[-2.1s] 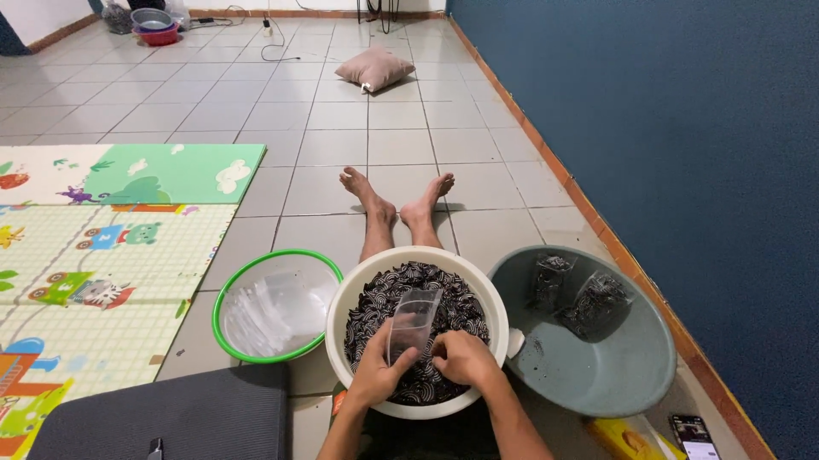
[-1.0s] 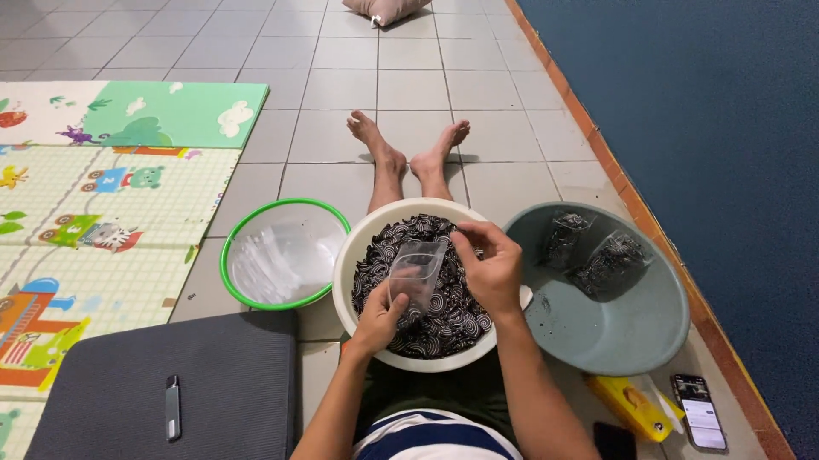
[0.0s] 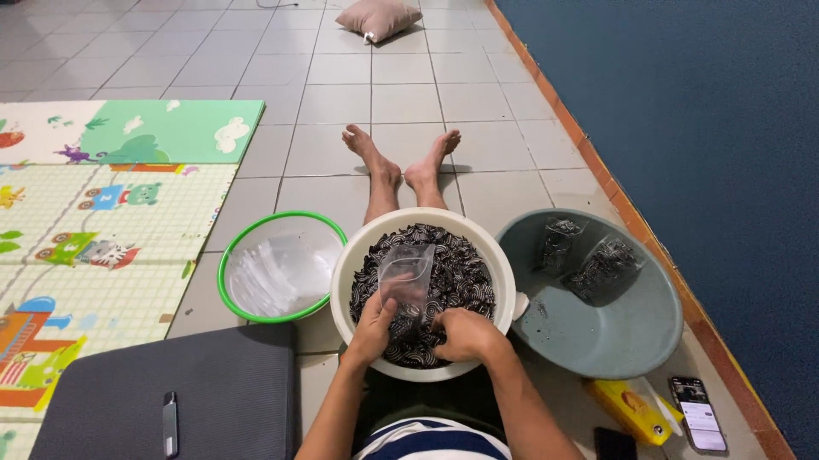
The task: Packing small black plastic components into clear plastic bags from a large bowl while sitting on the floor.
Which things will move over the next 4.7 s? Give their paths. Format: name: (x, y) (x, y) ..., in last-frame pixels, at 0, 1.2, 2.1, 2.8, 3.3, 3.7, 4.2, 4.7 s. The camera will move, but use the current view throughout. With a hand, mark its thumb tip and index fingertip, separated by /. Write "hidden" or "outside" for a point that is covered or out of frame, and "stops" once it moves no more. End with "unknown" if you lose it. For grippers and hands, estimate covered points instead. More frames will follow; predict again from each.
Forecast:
right hand: (440, 350)/(440, 333) (450, 292)/(445, 285) (441, 250)/(442, 238) (453, 328)/(445, 310) (452, 320)/(446, 314) (445, 257)/(445, 244) (457, 273)/(453, 246) (456, 310)/(446, 300)

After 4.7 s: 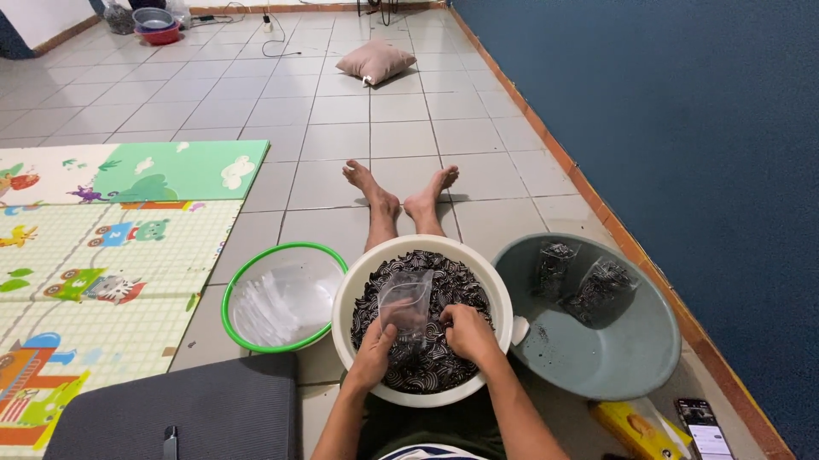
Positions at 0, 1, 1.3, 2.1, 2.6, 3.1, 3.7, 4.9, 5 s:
right hand: (456, 333)/(445, 324) (423, 290)/(404, 278) (453, 288)/(438, 254) (457, 339)/(445, 336) (457, 287)/(448, 275) (427, 291)/(411, 279) (444, 292)/(429, 264) (456, 342)/(448, 333) (452, 331)/(447, 322)

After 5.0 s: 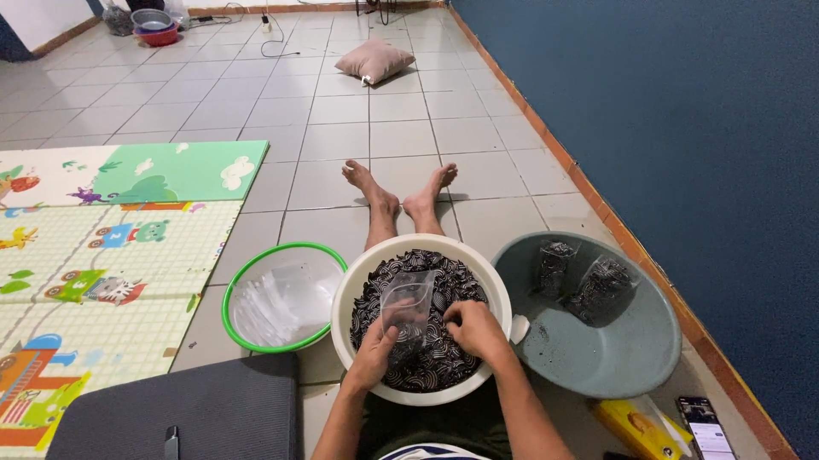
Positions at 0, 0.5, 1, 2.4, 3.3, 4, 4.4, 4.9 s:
left hand: (397, 327)/(415, 303) (401, 331)/(418, 300) (402, 336)/(424, 322) (402, 325)/(420, 299) stops
right hand: (452, 330)/(447, 322) (429, 273)/(429, 258) (541, 336)/(543, 325) outside outside outside outside outside

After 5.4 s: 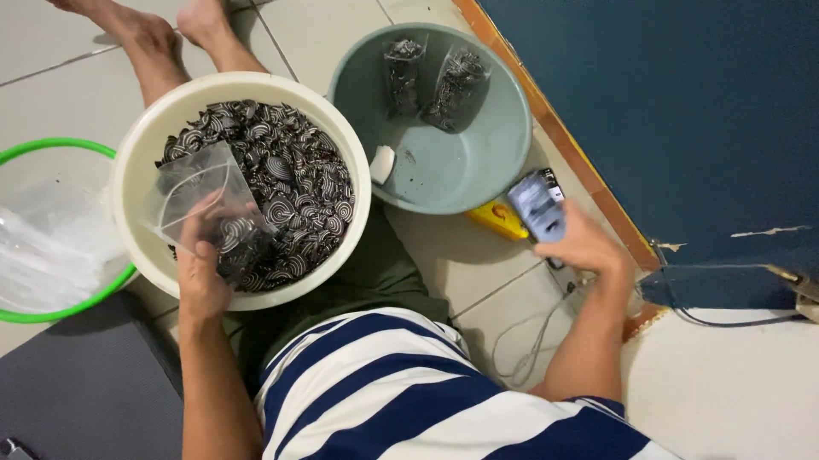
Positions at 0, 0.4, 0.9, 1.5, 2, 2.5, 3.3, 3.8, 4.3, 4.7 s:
clear plastic zip bag: (209, 212) (216, 213) (216, 213) (215, 213) (214, 214) (214, 214) (205, 208) (200, 217) (193, 216) (202, 219)
black smartphone with charging cable: (543, 215) (603, 171) (602, 175) (594, 177) (588, 177) (586, 179) (538, 202) (462, 265) (481, 251) (471, 261)
left hand: (198, 246)/(218, 189) (203, 244)/(225, 191) (203, 243)/(227, 193) (201, 245)/(226, 193) (202, 246)/(225, 193) (202, 244)/(225, 193) (197, 247)/(223, 187) (190, 245)/(239, 221) (180, 249)/(206, 197) (195, 251)/(218, 204)
right hand: (526, 248)/(553, 215) (567, 219)/(630, 146) (565, 224)/(633, 151) (559, 226)/(625, 150) (558, 225)/(618, 152) (555, 227)/(615, 153) (533, 245)/(560, 190) (473, 288)/(471, 273) (484, 279)/(507, 260) (385, 217)/(378, 197)

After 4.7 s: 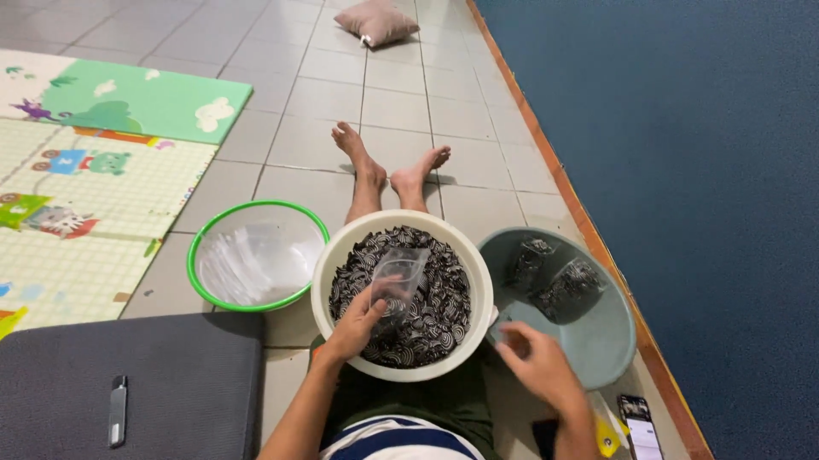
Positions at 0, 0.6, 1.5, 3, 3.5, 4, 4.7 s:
left hand: (386, 303)/(404, 281) (386, 305)/(407, 294) (397, 305)/(405, 281) (394, 307)/(411, 304) (396, 309)/(405, 283) (396, 313)/(408, 302) (392, 309)/(407, 303)
right hand: (502, 350)/(500, 332) (425, 329)/(420, 323) (417, 271)/(417, 253) (432, 333)/(423, 325) (429, 274)/(433, 269) (429, 265)/(427, 254) (429, 337)/(422, 332)

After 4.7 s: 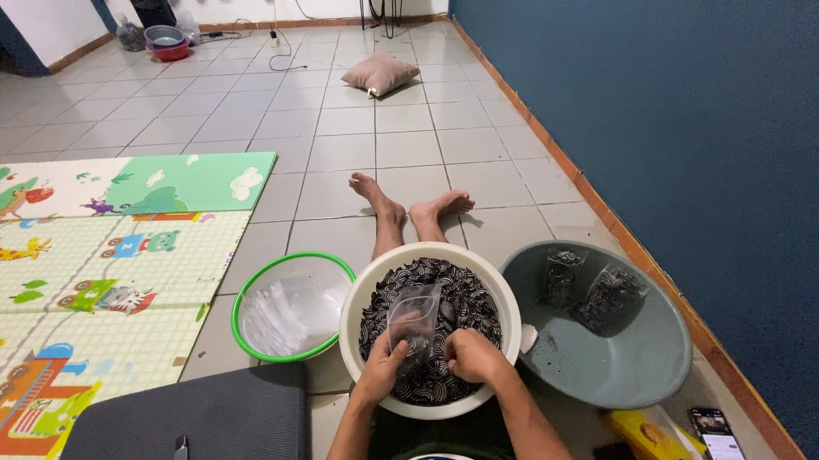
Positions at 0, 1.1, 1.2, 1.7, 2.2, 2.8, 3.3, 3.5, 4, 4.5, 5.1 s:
left hand: (409, 343)/(426, 336) (416, 343)/(431, 336) (416, 343)/(429, 327) (419, 346)/(427, 328) (417, 344)/(426, 319) (418, 343)/(424, 319) (417, 342)/(416, 326) (420, 346)/(412, 314) (417, 340)/(420, 315) (416, 338)/(420, 324) (400, 337)/(412, 313)
right hand: (458, 368)/(450, 363) (457, 304)/(454, 291) (458, 293)/(457, 278) (437, 304)/(425, 293) (457, 359)/(455, 333) (456, 378)/(452, 365) (453, 373)/(447, 361) (454, 373)/(448, 364) (454, 364)/(448, 356) stops

